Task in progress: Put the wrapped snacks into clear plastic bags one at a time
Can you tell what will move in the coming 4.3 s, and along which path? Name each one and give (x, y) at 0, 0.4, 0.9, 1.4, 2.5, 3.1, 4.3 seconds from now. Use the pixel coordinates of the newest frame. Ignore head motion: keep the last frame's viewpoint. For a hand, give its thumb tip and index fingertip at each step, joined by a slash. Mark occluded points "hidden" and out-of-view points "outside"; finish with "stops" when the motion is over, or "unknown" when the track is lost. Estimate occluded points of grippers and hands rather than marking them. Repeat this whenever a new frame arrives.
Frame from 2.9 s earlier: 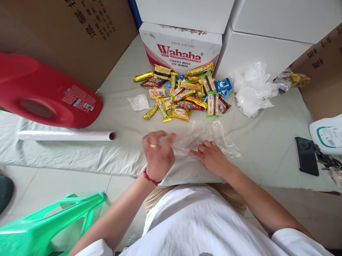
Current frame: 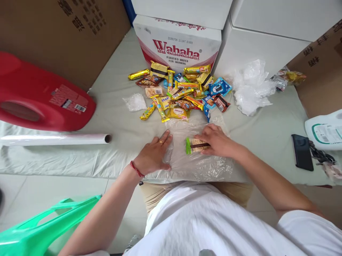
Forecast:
clear plastic wrap sheet: (199, 151) (199, 150) (198, 144) (198, 141) (197, 144) (208, 141) (203, 143)
green-ended wafer packet: (198, 146) (198, 146) (198, 146) (198, 146) (198, 146) (203, 142) (202, 143)
green-ended wafer packet: (198, 145) (201, 144) (201, 144) (201, 144) (199, 144) (204, 141) (203, 142)
left hand: (168, 166)/(174, 137) (166, 177)/(181, 163) (168, 151)/(167, 153) (164, 143)/(174, 139) (162, 132)/(164, 133) (197, 141)/(202, 138) (201, 142)/(192, 138)
right hand: (200, 153)/(194, 137) (222, 180)/(216, 161) (227, 143)/(224, 146) (201, 124)/(196, 121) (203, 156)/(191, 151) (216, 153)/(206, 152) (223, 145)/(222, 145)

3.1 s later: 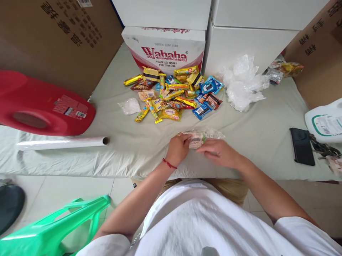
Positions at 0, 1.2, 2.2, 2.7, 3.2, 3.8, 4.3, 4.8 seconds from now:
clear plastic wrap sheet: (199, 139) (196, 141) (291, 110) (283, 76) (280, 71) stops
green-ended wafer packet: (194, 140) (195, 141) (291, 111) (283, 77) (280, 72) stops
green-ended wafer packet: (194, 139) (195, 140) (291, 109) (283, 76) (280, 70) stops
clear plastic wrap sheet: (130, 106) (130, 106) (130, 106) (130, 106) (130, 106) (156, 110) hidden hidden
left hand: (188, 139)/(194, 136) (192, 140)/(184, 136) (149, 154)/(149, 152) (146, 160)/(150, 157) (149, 156)/(151, 155) (153, 112)/(155, 110) unknown
right hand: (205, 150)/(195, 149) (215, 142)/(215, 142) (287, 104)/(289, 113) (288, 60)/(279, 66) (238, 74)/(234, 74) (232, 129)/(231, 128) (242, 135)/(242, 133) (247, 139)/(247, 136)

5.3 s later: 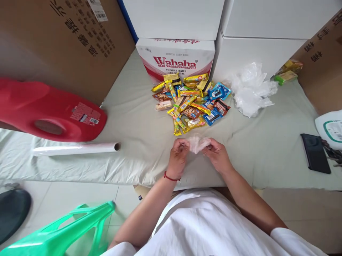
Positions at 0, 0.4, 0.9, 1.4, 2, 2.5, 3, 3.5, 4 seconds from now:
clear plastic wrap sheet: (198, 144) (183, 149) (191, 155) (197, 153) (203, 150) (204, 145) (211, 153) (213, 152) (202, 145)
left hand: (191, 143)/(188, 145) (179, 135)/(176, 138) (188, 138)/(185, 143) (187, 137)/(184, 142) (201, 144)/(201, 144) (183, 134)/(180, 138) (176, 133)/(173, 138) (180, 136)/(175, 139) (178, 148)/(174, 149)
right hand: (199, 148)/(200, 147) (214, 154)/(210, 156) (209, 140)/(207, 138) (220, 133)/(212, 136) (205, 143)/(205, 144) (234, 132)/(234, 134) (245, 181)/(242, 182) (231, 153)/(227, 138) (209, 159)/(204, 152)

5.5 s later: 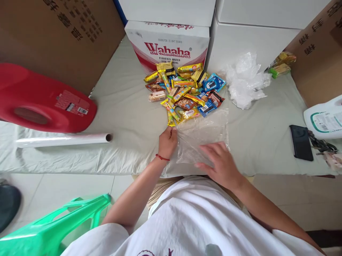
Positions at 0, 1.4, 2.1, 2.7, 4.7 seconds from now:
clear plastic wrap sheet: (202, 139) (233, 165) (233, 165) (274, 174) (207, 143)
left hand: (175, 129)/(175, 136) (197, 131)/(201, 134) (206, 134)/(205, 131) (251, 130)/(248, 131) unknown

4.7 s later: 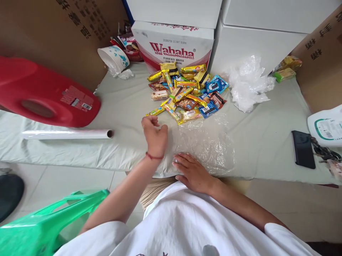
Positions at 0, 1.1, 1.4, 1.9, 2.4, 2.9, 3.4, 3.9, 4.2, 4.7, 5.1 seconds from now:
clear plastic wrap sheet: (206, 144) (199, 148) (199, 148) (199, 148) (199, 148) (199, 148) (199, 148) (199, 148) (199, 148) (199, 148) (197, 151)
blue snack packet: (208, 109) (213, 107) (187, 135) (187, 135) (187, 135) (187, 135) (187, 135) (186, 142) (190, 140) (186, 145) (180, 142)
blue snack packet with white logo: (216, 85) (216, 85) (216, 85) (220, 82) (196, 135) (193, 135) (193, 139) (194, 139) (196, 137) (190, 139) (185, 140)
brown snack packet: (217, 100) (217, 100) (217, 100) (217, 100) (217, 100) (217, 100) (217, 100) (217, 102) (220, 100) (193, 139) (192, 140)
right hand: (177, 178)/(172, 166) (215, 119)/(212, 106) (198, 124)/(196, 117) (215, 88)/(225, 84) (202, 142)/(196, 136) (197, 142)/(189, 131) (209, 129)/(204, 117) (215, 107)/(220, 101) (219, 105)/(224, 98) (200, 144)/(193, 133) (196, 144)/(189, 133)

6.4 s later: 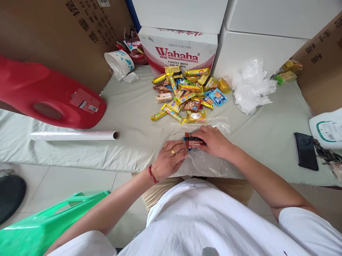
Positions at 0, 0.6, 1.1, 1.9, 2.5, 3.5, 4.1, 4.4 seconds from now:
clear plastic wrap sheet: (203, 151) (206, 142) (205, 141) (206, 144) (209, 139) (201, 140) (197, 142) (195, 143)
blue snack packet: (188, 144) (200, 142) (196, 143) (196, 144) (202, 138) (193, 138) (188, 138) (187, 140)
blue snack packet with white logo: (195, 139) (201, 143) (200, 143) (203, 145) (206, 140) (196, 141) stops
left hand: (184, 156)/(189, 155) (189, 138)/(192, 140) (190, 140)/(189, 134) (194, 139)/(198, 135) (197, 135)/(198, 138) (196, 136)/(192, 135) (184, 137)/(185, 134) (174, 136)/(176, 123)
right hand: (198, 145)/(191, 136) (199, 148)/(195, 139) (195, 134)/(202, 139) (192, 136)/(200, 140) (205, 123)/(206, 120) (199, 145)/(190, 137) (199, 147)/(189, 146) (199, 147)/(189, 147)

